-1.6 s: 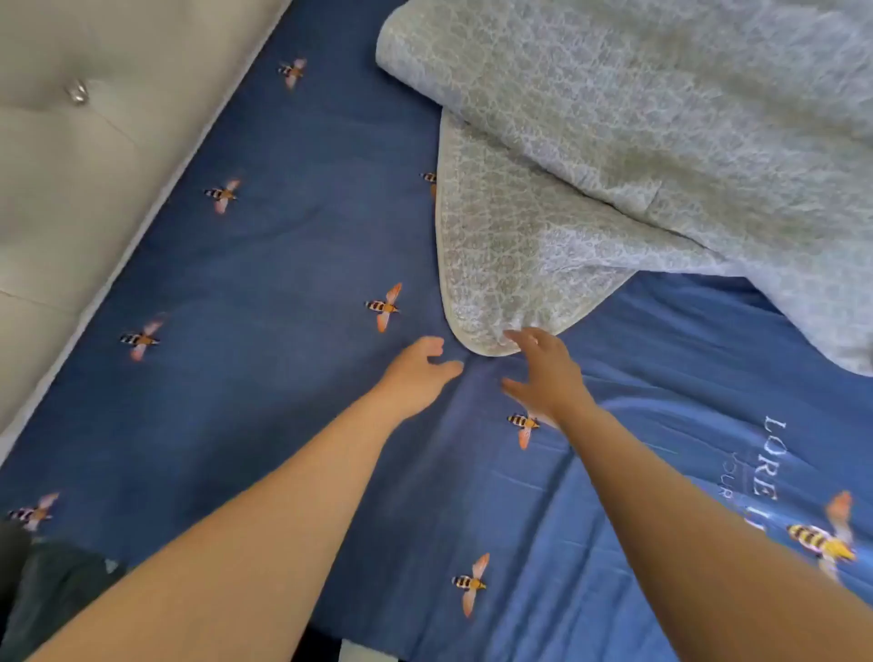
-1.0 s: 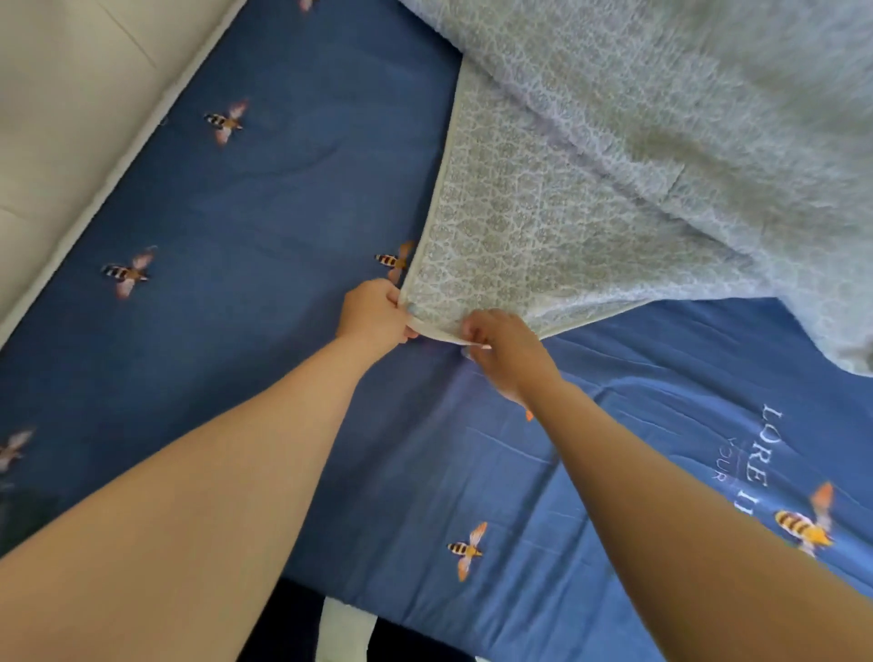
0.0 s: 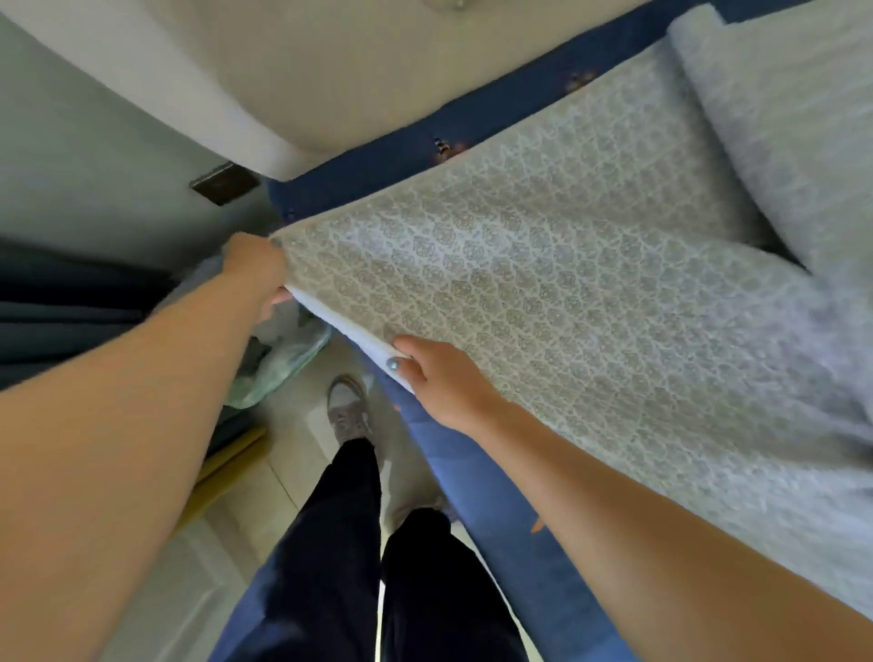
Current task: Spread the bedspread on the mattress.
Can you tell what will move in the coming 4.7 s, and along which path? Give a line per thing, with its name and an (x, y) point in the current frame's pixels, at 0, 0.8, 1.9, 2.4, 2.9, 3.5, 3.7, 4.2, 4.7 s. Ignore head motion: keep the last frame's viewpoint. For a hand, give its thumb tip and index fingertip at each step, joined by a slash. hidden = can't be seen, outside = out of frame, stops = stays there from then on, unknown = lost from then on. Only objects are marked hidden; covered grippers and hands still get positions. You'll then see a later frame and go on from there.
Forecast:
grey patterned quilted bedspread: (641, 287) (490, 289) (631, 278) (674, 241) (672, 209) (700, 184) (721, 191) (765, 163) (773, 126)
left hand: (267, 252)/(262, 246) (289, 191)/(248, 213) (488, 188)/(497, 162) (595, 136)/(593, 115) (596, 114)/(588, 96) (603, 95)/(614, 52) (711, 77)/(734, 37) (715, 66)/(738, 29) (698, 74)/(726, 33)
right hand: (393, 358)/(404, 377) (397, 165)/(406, 169) (648, 115)/(653, 93) (695, 106)/(696, 75) (744, 28)/(742, 26) (767, 3)/outside outside outside/(825, 18) outside

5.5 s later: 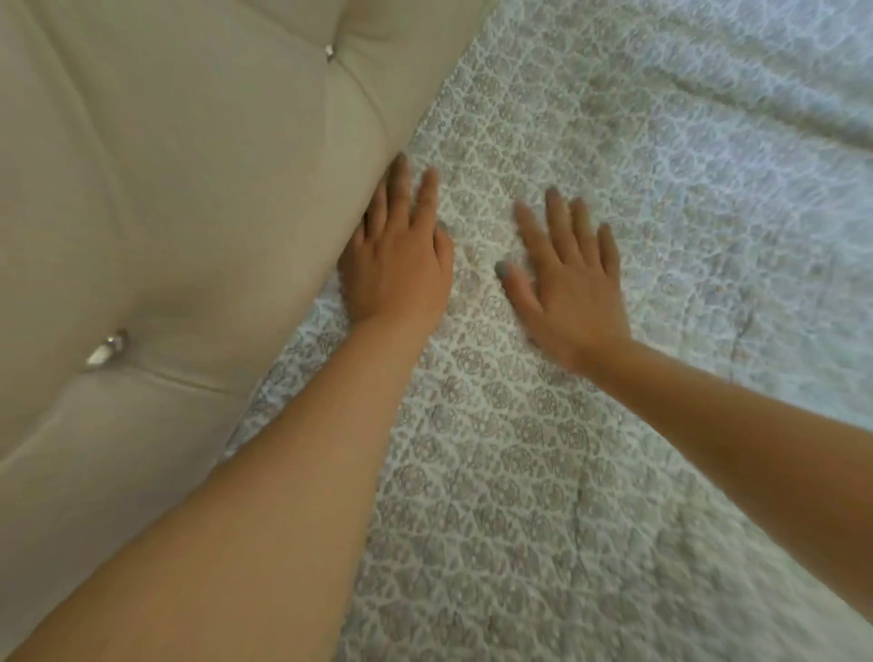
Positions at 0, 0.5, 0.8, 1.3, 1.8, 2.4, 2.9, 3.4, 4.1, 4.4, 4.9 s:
grey patterned quilted bedspread: (641, 300) (563, 376) (606, 316) (527, 480) (520, 509) (487, 497) (506, 489) (493, 484) (575, 458) (575, 458) (680, 490)
left hand: (437, 225)/(425, 167) (385, 315)/(372, 252) (366, 346)/(361, 279) (285, 519)/(266, 451) outside outside outside outside outside outside outside
right hand: (513, 252)/(532, 193) (421, 207)/(448, 150) (426, 310)/(425, 249) (335, 397)/(341, 328) (280, 599)/(294, 553) (225, 472)/(190, 524) (190, 515)/(229, 538) (153, 535)/(201, 497) outside outside outside

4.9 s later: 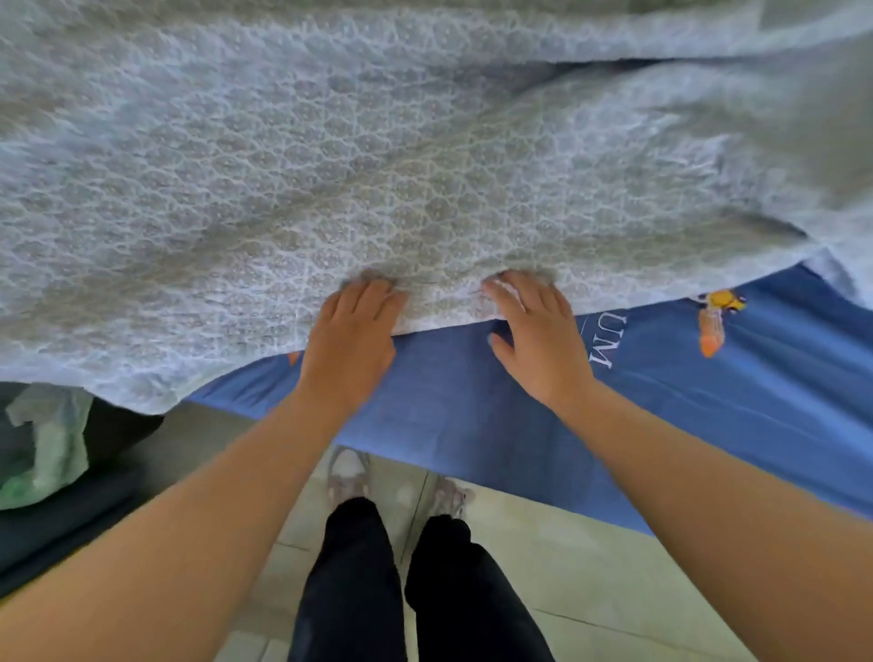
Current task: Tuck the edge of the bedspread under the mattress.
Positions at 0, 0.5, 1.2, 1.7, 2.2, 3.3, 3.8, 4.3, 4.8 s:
grey patterned quilted bedspread: (436, 164) (410, 135) (399, 161) (369, 205) (411, 234) (481, 183) (484, 152) (434, 179) (519, 243)
left hand: (375, 353)/(388, 308) (337, 225)/(373, 221) (372, 293)/(384, 297) (385, 428)/(407, 417) (361, 516)/(386, 486) (546, 362)/(584, 325) (535, 319)/(573, 272) (560, 345)/(559, 315) (584, 469)/(581, 471)
right hand: (498, 334)/(491, 289) (510, 184)/(504, 179) (445, 317)/(440, 299) (483, 378)/(474, 360) (487, 527)/(486, 507) (775, 340)/(749, 335) outside (736, 292)/(727, 236) (740, 502)/(740, 515)

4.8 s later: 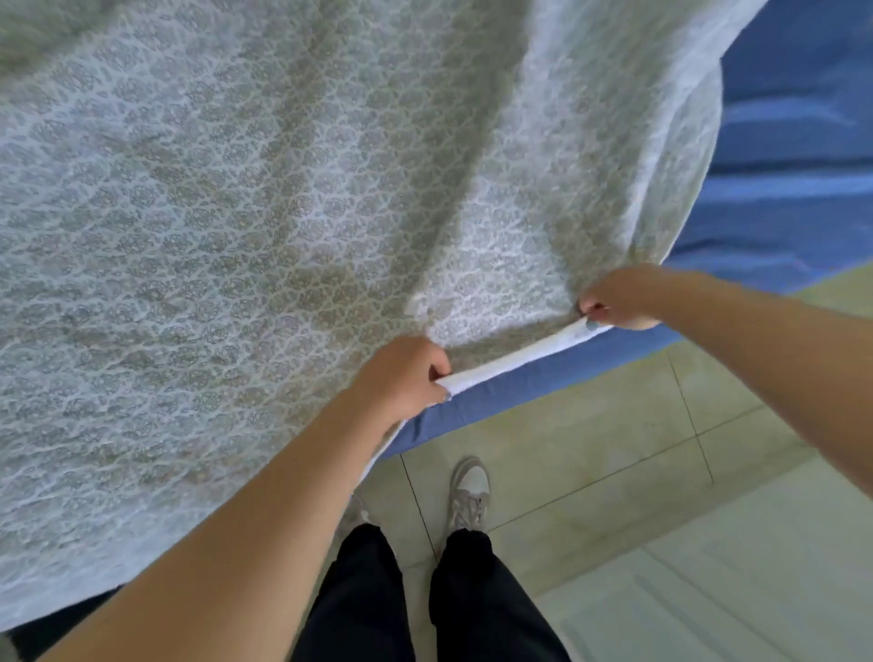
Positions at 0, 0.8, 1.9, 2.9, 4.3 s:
grey patterned quilted bedspread: (314, 218) (508, 187) (584, 134) (745, 151) (869, 6)
left hand: (438, 388)/(433, 393) (591, 410)/(589, 399) (686, 252)/(700, 227) (820, 307)/(807, 304) outside/(865, 129)
right hand: (590, 316)/(599, 326) (754, 305)/(720, 303) (724, 93)/(696, 116) outside outside

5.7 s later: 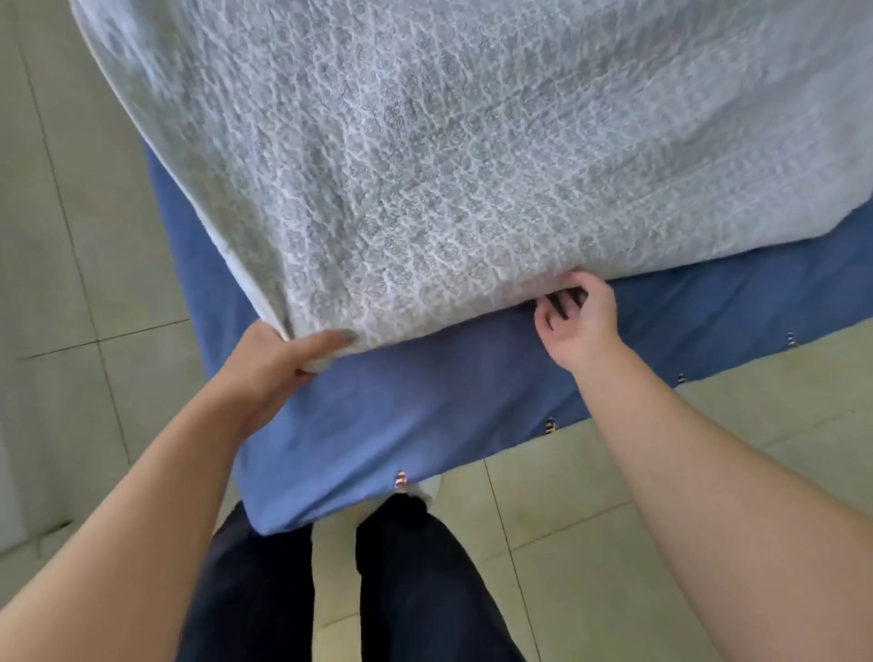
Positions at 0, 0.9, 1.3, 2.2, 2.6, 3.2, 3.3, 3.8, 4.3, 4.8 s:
grey patterned quilted bedspread: (464, 150) (492, 157) (486, 227) (492, 280) (481, 318) (466, 314) (454, 323) (444, 302) (492, 317) (491, 317)
left hand: (355, 339)/(342, 324) (359, 439)/(348, 441) (336, 473)/(338, 439) (264, 462)/(273, 469) (367, 588)/(359, 573) outside outside (200, 653)/(172, 620) (495, 559)/(471, 507) (462, 457)/(474, 460)
right hand: (560, 275)/(557, 270) (630, 326)/(558, 305) (501, 412)/(460, 417) (464, 545)/(470, 549) outside/(405, 659) (494, 479)/(512, 471) (489, 519)/(507, 521) (439, 620)/(442, 588) (543, 439)/(566, 426) (725, 399)/(659, 377)

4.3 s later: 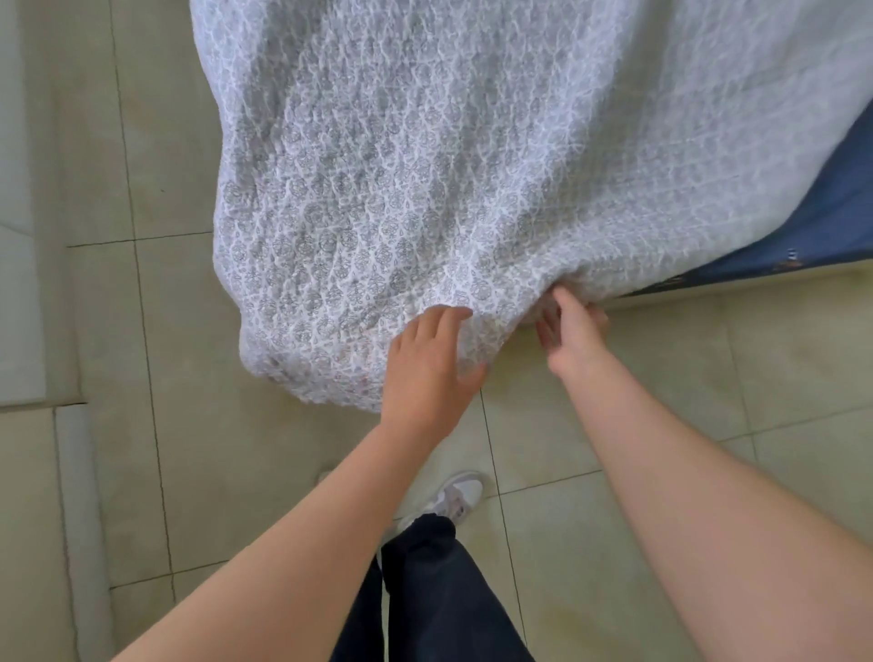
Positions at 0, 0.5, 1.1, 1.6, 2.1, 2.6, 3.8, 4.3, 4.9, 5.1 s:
grey patterned quilted bedspread: (505, 164) (503, 166) (519, 115) (511, 153) (473, 90) (464, 103) (636, 224) (636, 224) (637, 80) (581, 63)
left hand: (486, 357)/(468, 308) (464, 281)/(475, 288) (541, 240)/(482, 232) (536, 296)/(499, 288) (420, 159)/(403, 167) (503, 251)/(478, 201) (662, 437)/(654, 414) (850, 229)/(830, 193) (761, 138)/(753, 126) (664, 121)/(661, 111)
right hand: (542, 283)/(565, 294) (719, 262)/(657, 237) (602, 189)/(578, 197) (622, 255)/(611, 248) (624, 168)/(626, 155) (577, 180)/(582, 187) (763, 370)/(755, 362) outside outside outside

